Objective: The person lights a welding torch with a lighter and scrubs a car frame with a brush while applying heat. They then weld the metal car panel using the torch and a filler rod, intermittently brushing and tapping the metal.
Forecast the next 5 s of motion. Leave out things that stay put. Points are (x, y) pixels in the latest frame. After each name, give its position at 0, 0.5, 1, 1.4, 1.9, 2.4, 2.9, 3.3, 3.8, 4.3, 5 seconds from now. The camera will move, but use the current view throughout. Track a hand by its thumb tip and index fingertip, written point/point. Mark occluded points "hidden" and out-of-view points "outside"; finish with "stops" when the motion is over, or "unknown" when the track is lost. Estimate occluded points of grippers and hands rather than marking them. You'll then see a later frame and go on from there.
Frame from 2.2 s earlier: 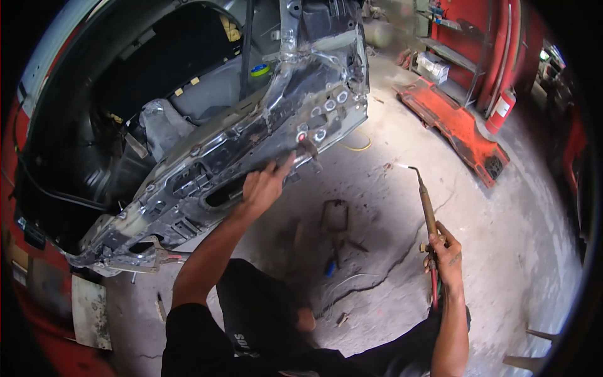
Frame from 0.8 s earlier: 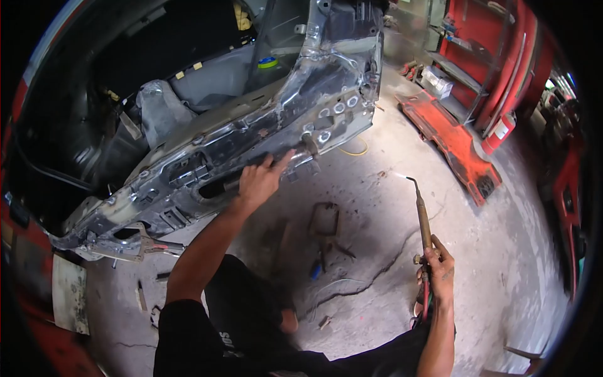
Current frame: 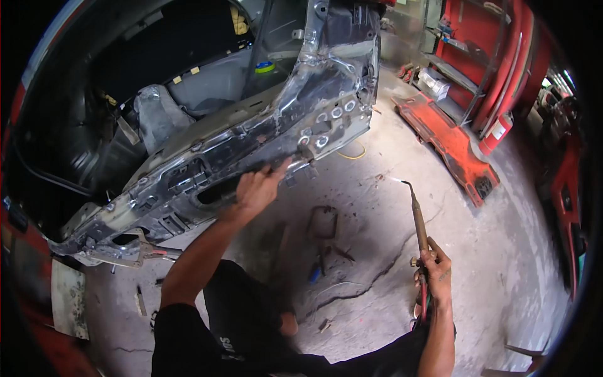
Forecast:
brass welding torch: (419, 224) (422, 224) (420, 219) (418, 218) (421, 216) (433, 219) (430, 227) (425, 227) (428, 225) (425, 226) (430, 219)
small hammer: (291, 162) (298, 231) (294, 176) (291, 171) (297, 189) (319, 199) (310, 162) (306, 254) (304, 272) stops
wooden wire brush: (282, 245) (282, 245) (282, 245) (282, 245) (282, 245) (282, 245) (282, 245) (282, 245) (282, 244) (298, 194) (318, 151)
left hand: (280, 179)/(287, 161) (292, 210)/(297, 208) (280, 165)/(293, 167) (287, 155)/(299, 158) (291, 175)/(303, 177) (312, 211)/(313, 195) (293, 174)/(305, 154) (300, 257)/(304, 249) (281, 253)/(276, 250) (278, 216)/(271, 205) (291, 176)/(279, 170)

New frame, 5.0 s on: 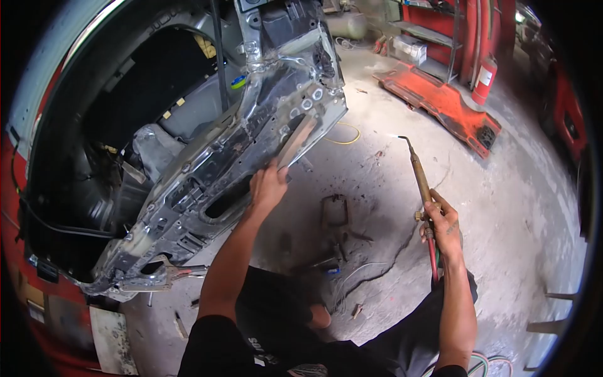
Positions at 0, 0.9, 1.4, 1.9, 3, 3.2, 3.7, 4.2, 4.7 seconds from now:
brass welding torch: (421, 179) (411, 182) (412, 185) (416, 182) (408, 194) (409, 194) (406, 190) (389, 188) (368, 184)
wooden wire brush: (294, 144) (324, 104) (289, 156) (299, 150) (358, 224) (380, 231) (409, 237) stops
thin metal filler rod: (354, 270) (354, 270) (354, 270) (354, 270) (354, 270) (354, 270) (341, 266) (326, 226) (306, 173)
left hand: (280, 173)/(269, 171) (312, 135)/(303, 128) (275, 185)/(268, 175) (286, 176)/(279, 166) (346, 240)/(341, 240) (366, 255)/(364, 252) (348, 282)/(347, 281) (327, 244)/(328, 248) (300, 198)/(306, 193)
right hand: (427, 203)/(429, 192) (417, 205)/(420, 194) (420, 213)/(421, 201) (424, 210)/(426, 199) (410, 226)/(415, 206) (412, 226)/(418, 207) (409, 225)/(412, 204) (393, 228)/(398, 200) (369, 226)/(374, 198)

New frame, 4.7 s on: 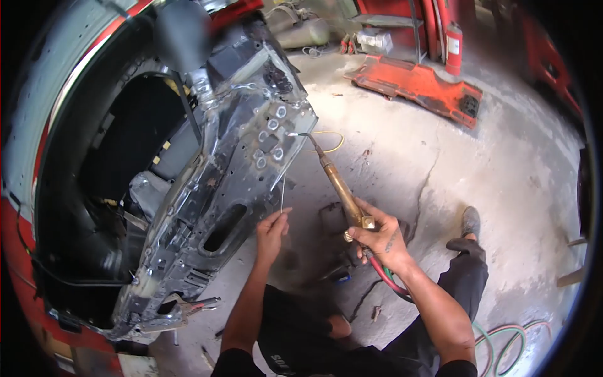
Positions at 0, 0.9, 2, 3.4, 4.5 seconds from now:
thin metal filler rod: (284, 191) (300, 171) (300, 167) (299, 164) (294, 164)
left hand: (284, 217)/(290, 210) (285, 204)/(286, 196) (285, 201)/(288, 192) stops
right hand: (350, 231)/(352, 202) (350, 215)/(346, 199) (348, 221)/(346, 198) (343, 226)/(345, 199) (344, 226)/(345, 199)

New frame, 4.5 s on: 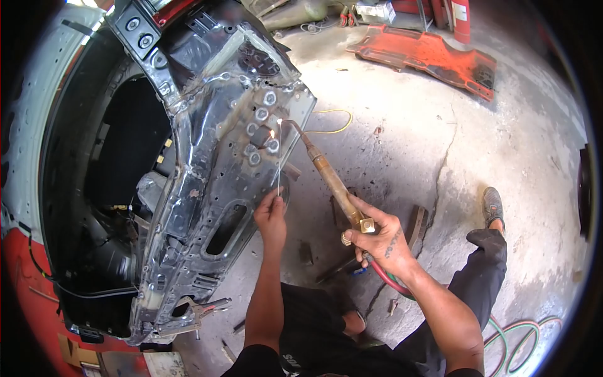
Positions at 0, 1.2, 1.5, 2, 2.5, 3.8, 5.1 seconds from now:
brass welding torch: (334, 183) (374, 179) (376, 176) (396, 169) (409, 154) (398, 187) (337, 180)
wooden wire brush: (416, 232) (392, 248) (387, 250) (269, 191) (255, 166) (342, 241) (342, 241)
thin metal filler rod: (279, 168) hidden hidden (387, 257) (387, 257) (382, 263) (278, 172)
left hand: (281, 198)/(283, 189) (411, 249)/(409, 247) (380, 256)/(380, 256) (269, 217)/(259, 194) (254, 200)/(252, 177) (389, 266)/(388, 265) (280, 202)/(283, 198)
right hand: (348, 236)/(349, 200) (398, 230)/(397, 200) (397, 225)/(397, 195) (414, 215)/(411, 187) (428, 203)/(425, 177) (420, 234)/(419, 203) (351, 232)/(353, 195)

